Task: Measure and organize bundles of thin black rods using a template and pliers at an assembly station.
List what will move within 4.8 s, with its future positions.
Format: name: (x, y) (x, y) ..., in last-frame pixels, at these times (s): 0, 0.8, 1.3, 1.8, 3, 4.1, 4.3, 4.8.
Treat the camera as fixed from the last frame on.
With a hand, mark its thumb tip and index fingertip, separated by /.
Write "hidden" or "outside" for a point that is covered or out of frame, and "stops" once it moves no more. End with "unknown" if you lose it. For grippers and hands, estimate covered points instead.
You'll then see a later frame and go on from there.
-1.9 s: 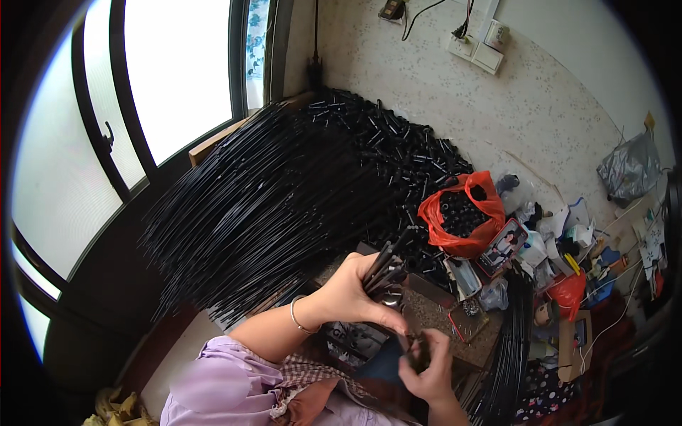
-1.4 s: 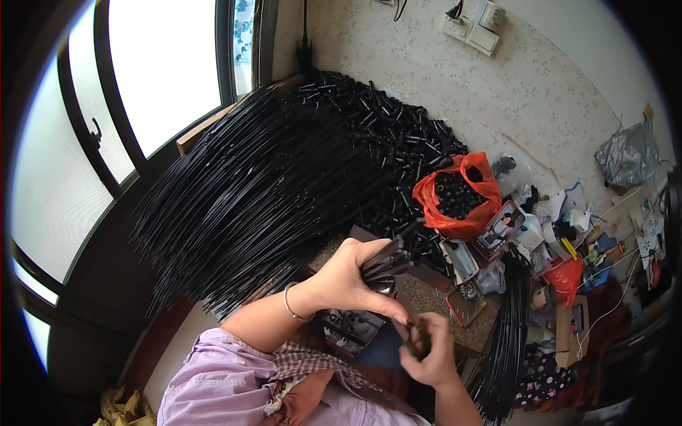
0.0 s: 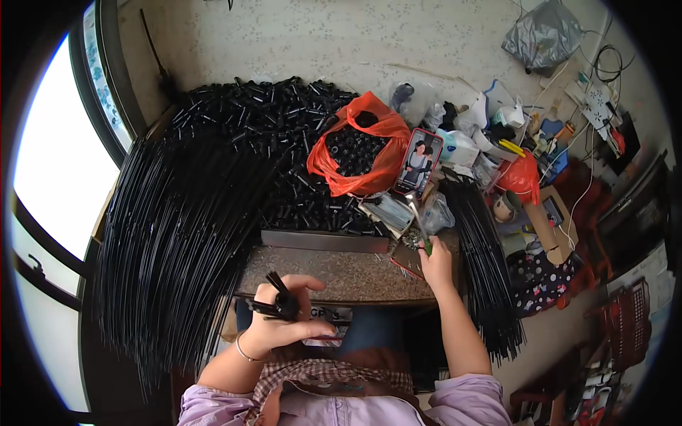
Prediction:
green-handled pliers: (418, 222) (428, 212) (376, 329) (373, 408) (293, 398) (301, 394) (300, 396) (304, 374)
bundle of thin black rods: (281, 306) (330, 284) (294, 349) (274, 367) (205, 369) (213, 357) (211, 361) (246, 356)
left hand: (336, 340)/(323, 298) (366, 322)/(366, 286) (344, 389)/(329, 329) (320, 405)/(300, 347) (254, 413)/(242, 380) (267, 418)/(259, 361) (262, 420)/(252, 367) (293, 395)/(283, 352)
right hand: (429, 258)/(434, 251) (411, 252)/(418, 245) (327, 375)/(339, 360) (293, 400)/(314, 392) outside/(306, 407) outside/(307, 402) outside/(306, 409) (310, 406)/(300, 389)

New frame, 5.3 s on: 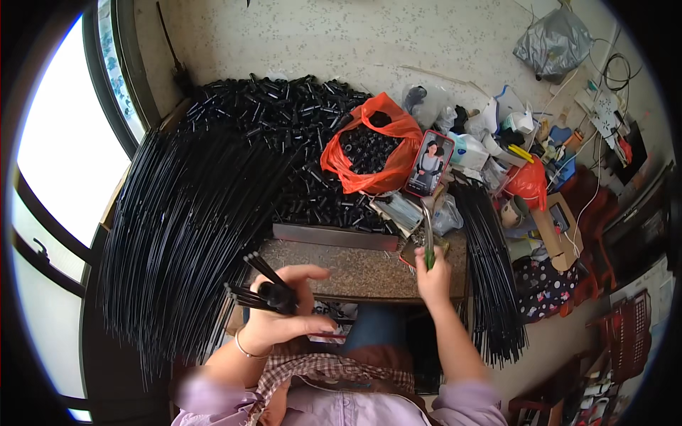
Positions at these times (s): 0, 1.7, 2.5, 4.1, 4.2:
green-handled pliers: (428, 232) (443, 331) (389, 312) (307, 377) (311, 375)
bundle of thin black rods: (273, 296) (332, 372) (298, 335) (239, 334) (241, 333)
left hand: (342, 338)/(334, 287) (363, 399)/(352, 339) (340, 377)/(331, 316) (274, 373)/(267, 345) (275, 371)/(267, 344)
right hand: (425, 271)/(428, 267) (366, 345)/(390, 336) (322, 358)/(339, 340) (327, 421)/(314, 393) (330, 415)/(318, 388)

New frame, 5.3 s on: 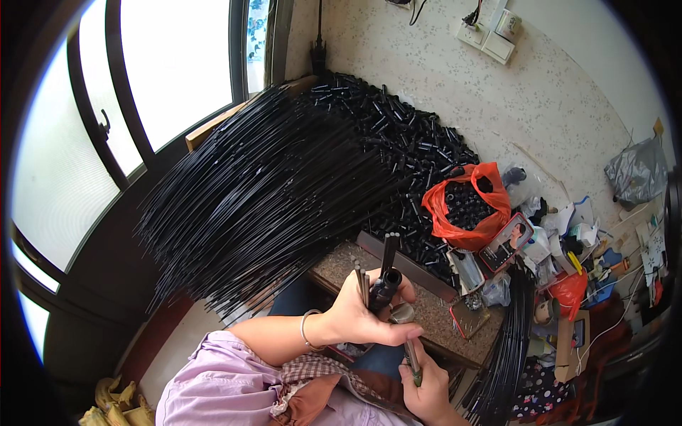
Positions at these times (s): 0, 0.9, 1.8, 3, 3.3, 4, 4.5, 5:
green-handled pliers: (410, 348) (443, 318) (446, 305) stops
bundle of thin black rods: (379, 290) (339, 267) (412, 346) (498, 286) (484, 306) (409, 341) (440, 346) (441, 322)
small black plastic ring cap: hidden hidden hidden hidden (492, 211) (443, 323) (454, 318) (463, 313)
left hand: (420, 341)/(418, 309) (341, 303)/(356, 292) (381, 346)/(365, 349) (489, 216)/(486, 217) (495, 223)/(497, 220) (439, 329)/(456, 325) (447, 350)/(459, 341) (455, 330)/(455, 320)
right hand: (405, 390)/(415, 365) (452, 354)/(470, 343) (507, 349)/(497, 338) (534, 284)/(533, 278) (536, 292)/(532, 289) (452, 351)/(457, 337) (457, 363)/(455, 336) (465, 332)/(472, 316)

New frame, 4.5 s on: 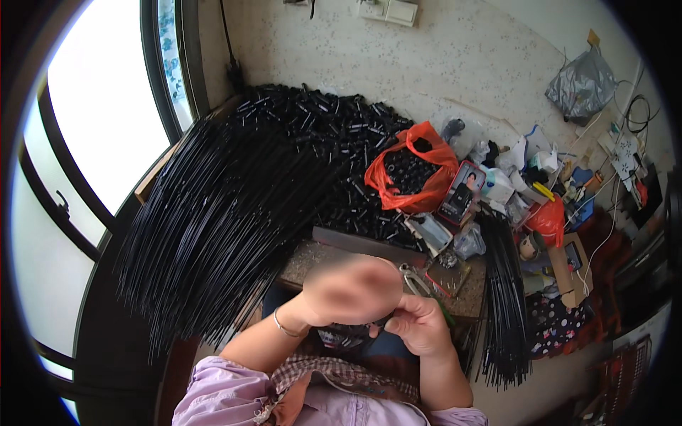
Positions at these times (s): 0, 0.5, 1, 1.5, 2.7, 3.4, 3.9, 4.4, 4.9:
green-handled pliers: (423, 288) (423, 288) (423, 288) hidden (397, 287) (377, 339) (376, 332) (388, 335) (389, 329)
bundle of thin black rods: (368, 325) (372, 301) (382, 306) (378, 316) (310, 299) (326, 305) (327, 287) (318, 296) (324, 288)
small black plastic ring cap: (378, 295) (392, 287) (400, 301) (385, 300) (312, 270) (332, 289) (330, 273) (322, 284) (326, 278)
left hand: (373, 328)/(384, 317) (387, 306)/(384, 296) (404, 318)/(406, 302) (386, 312)/(401, 316) (305, 276)/(337, 280) (326, 286)/(358, 290) (365, 290)/(367, 278) (364, 344)/(357, 286) (372, 314)/(361, 281)
right hand: (395, 338)/(384, 312) (400, 306)/(404, 288) (409, 319)/(414, 297) (394, 326)/(440, 272) (406, 352)/(410, 340) (390, 385)/(374, 380) (384, 384)/(373, 375) (377, 383)/(372, 370) (376, 365)/(366, 340)

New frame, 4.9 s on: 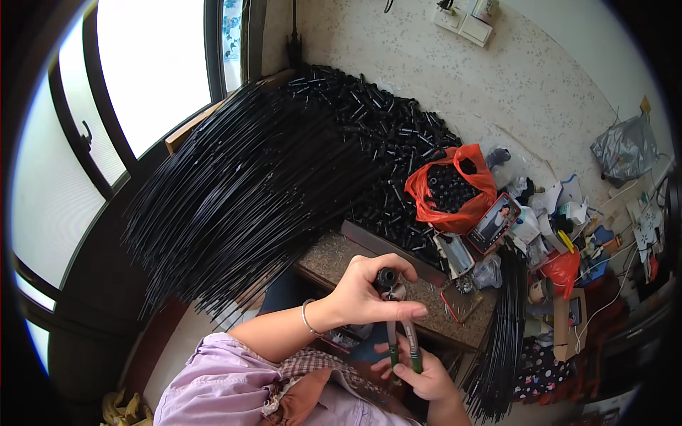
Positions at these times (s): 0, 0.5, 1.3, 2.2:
green-handled pliers: (402, 338) (412, 312) (473, 258) (517, 273)
bundle of thin black rods: (382, 288) (410, 271) (432, 253) (421, 306)
small black plastic ring cap: (387, 277) (412, 263) (432, 248) (426, 302)
left hand: (427, 324)/(422, 288) (443, 287)/(439, 272) (460, 277)/(459, 252) (446, 328)/(451, 303)
right hand: (403, 374)/(397, 347) (404, 345)/(402, 343) (489, 281)/(491, 274) (485, 291)/(493, 286)

